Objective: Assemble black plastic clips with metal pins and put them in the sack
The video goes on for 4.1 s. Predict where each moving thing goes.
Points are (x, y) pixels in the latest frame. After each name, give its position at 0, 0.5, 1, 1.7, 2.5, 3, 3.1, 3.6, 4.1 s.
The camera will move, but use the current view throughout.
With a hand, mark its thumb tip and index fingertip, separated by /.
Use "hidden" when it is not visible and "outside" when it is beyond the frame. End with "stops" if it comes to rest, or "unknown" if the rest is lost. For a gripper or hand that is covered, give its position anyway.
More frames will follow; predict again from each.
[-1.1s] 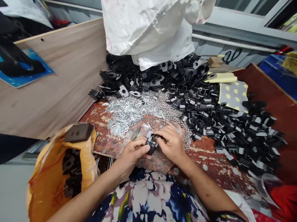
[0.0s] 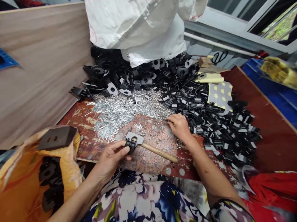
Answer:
black plastic clip plate with hole: (133, 140) (138, 143) (145, 150) (132, 148) (130, 141) (128, 139) (127, 140) (132, 139) (129, 141)
small black plastic clip lever: (131, 144) (136, 148) (142, 154) (126, 154) (125, 150) (124, 151) (123, 152) (127, 148) (125, 151)
thin metal pin: hidden hidden hidden hidden (131, 145) (123, 147) (121, 150) (137, 134) (125, 147)
left hand: (132, 147)/(131, 149) (140, 151)/(136, 154) (145, 156)/(137, 164) (127, 150)/(124, 156) (124, 141)/(128, 146) (120, 140)/(125, 144) (120, 140)/(123, 144) (124, 139)/(127, 142) (122, 139)/(126, 141)
right hand: (169, 121)/(166, 120) (168, 129)/(167, 131) (153, 149)/(146, 145) (153, 125)/(153, 130) (134, 145)/(133, 148) (128, 146)/(127, 150) (127, 147)/(127, 151) (136, 134)/(136, 140) (130, 145)/(128, 149)

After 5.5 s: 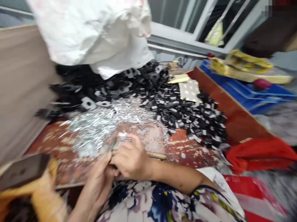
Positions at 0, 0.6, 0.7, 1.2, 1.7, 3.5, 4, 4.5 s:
small hammer with wooden handle: (139, 152) (133, 152) (133, 147) (138, 148) (121, 164) hidden hidden (126, 145)
black plastic clip plate with hole: (116, 159) (82, 197) (86, 191) (84, 194) (86, 191) hidden hidden hidden
right hand: (113, 162)/(113, 161) (132, 152)/(135, 153) (132, 150)/(134, 150) (133, 150)/(137, 149) (123, 167)/(103, 163) (171, 77)/(169, 76) (156, 69)/(158, 70) (151, 76)/(153, 68)

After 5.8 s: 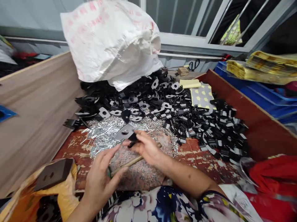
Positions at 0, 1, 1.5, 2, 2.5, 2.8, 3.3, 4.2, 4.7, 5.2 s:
small hammer with wooden handle: (134, 162) (134, 162) (134, 162) (134, 162) (134, 162) (134, 162) (134, 162) (134, 162) (134, 162) (143, 165)
black plastic clip plate with hole: (127, 134) (130, 181) (139, 155) (132, 157) (125, 154) (129, 152) (127, 154) (118, 161) (108, 168) (95, 209)
small black plastic clip lever: hidden (183, 139) (140, 160) (130, 162) (125, 161) (129, 161) (124, 162) (116, 170) (107, 174) hidden
left hand: (122, 164)/(119, 149) (129, 189)/(122, 200) (139, 164)/(139, 167) (130, 163)/(131, 168) (128, 164)/(127, 167) (132, 162)/(129, 169) (125, 161)/(121, 170) (112, 162)/(117, 164) (110, 178)/(107, 170) (87, 198)/(95, 197)
right hand: (136, 136)/(133, 135) (183, 142)/(177, 138) (144, 156)/(134, 155) (137, 162)/(127, 157) (142, 136)/(141, 139) (134, 160)/(128, 163) (146, 134)/(146, 136) (119, 163)/(116, 169) (114, 172)/(108, 179) (135, 169)/(137, 168)

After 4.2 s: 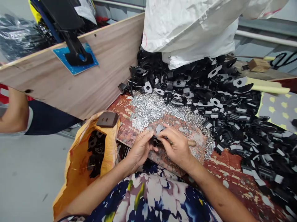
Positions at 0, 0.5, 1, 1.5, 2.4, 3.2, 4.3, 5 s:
small hammer with wooden handle: (174, 139) (174, 139) (170, 149) (159, 153) (170, 150) stops
black plastic clip plate with hole: (158, 133) (151, 135) (129, 158) (134, 158) hidden hidden hidden hidden
small black plastic clip lever: (155, 140) (149, 139) hidden hidden hidden hidden hidden hidden
small black plastic clip lever: hidden hidden hidden hidden hidden (211, 122) (166, 151) (167, 145)
left hand: (155, 132)/(156, 135) (152, 144)/(148, 136) (126, 148)/(130, 150) (131, 145)/(132, 155) (98, 147)/(101, 146) (160, 145)/(160, 143) (168, 151)/(167, 155) (169, 149)/(165, 153)
right hand: (162, 136)/(158, 139) (156, 141)/(149, 144) (164, 147)/(165, 147) (160, 154)/(150, 145) (177, 118)/(172, 115) (207, 125)/(204, 118) (169, 154)/(164, 150) (183, 132)/(181, 134)

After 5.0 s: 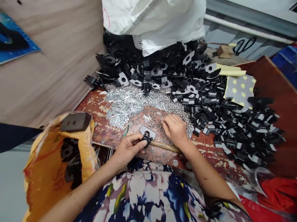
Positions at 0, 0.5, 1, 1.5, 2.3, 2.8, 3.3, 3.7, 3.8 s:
small hammer with wooden handle: (154, 143) (154, 143) (154, 143) (154, 143) (154, 143) (151, 143) (149, 142) stops
black plastic clip plate with hole: (147, 134) (147, 132) (138, 131) (132, 129) (137, 131) (133, 130) (132, 140) (104, 166) (112, 160)
small black plastic clip lever: (146, 138) (147, 139) (133, 137) (126, 135) (133, 137) (128, 139) (130, 144) hidden hidden
thin metal pin: hidden hidden hidden (158, 110) (136, 133) (129, 137) hidden hidden hidden
left hand: (148, 142)/(145, 147) (150, 140)/(141, 149) (138, 137)/(134, 144) (126, 131)/(126, 137) (133, 127)/(136, 132) (131, 128)/(131, 133) (129, 142)/(128, 140) (100, 154)/(109, 153) (107, 150)/(113, 152)
right hand: (163, 122)/(161, 125) (152, 142)/(152, 139) unknown

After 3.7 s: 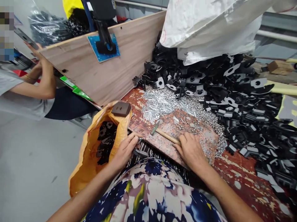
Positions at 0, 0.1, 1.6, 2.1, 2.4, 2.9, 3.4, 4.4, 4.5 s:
small hammer with wooden handle: (175, 141) (174, 142) (181, 145) stops
black plastic clip plate with hole: hidden hidden (228, 92) (189, 140) (195, 148) (188, 154) (186, 159) (186, 147) (183, 144)
small black plastic clip lever: hidden hidden hidden (261, 154) (251, 155) (241, 167) (257, 176) (192, 155) (188, 151)
right hand: (174, 141)/(177, 141) (177, 144)/(179, 145) (227, 92)/(229, 89) (200, 140)/(195, 141) (243, 155)/(231, 145) (238, 166)/(234, 161) (253, 175)/(253, 167) (188, 155)/(183, 151) (192, 148)/(185, 144)

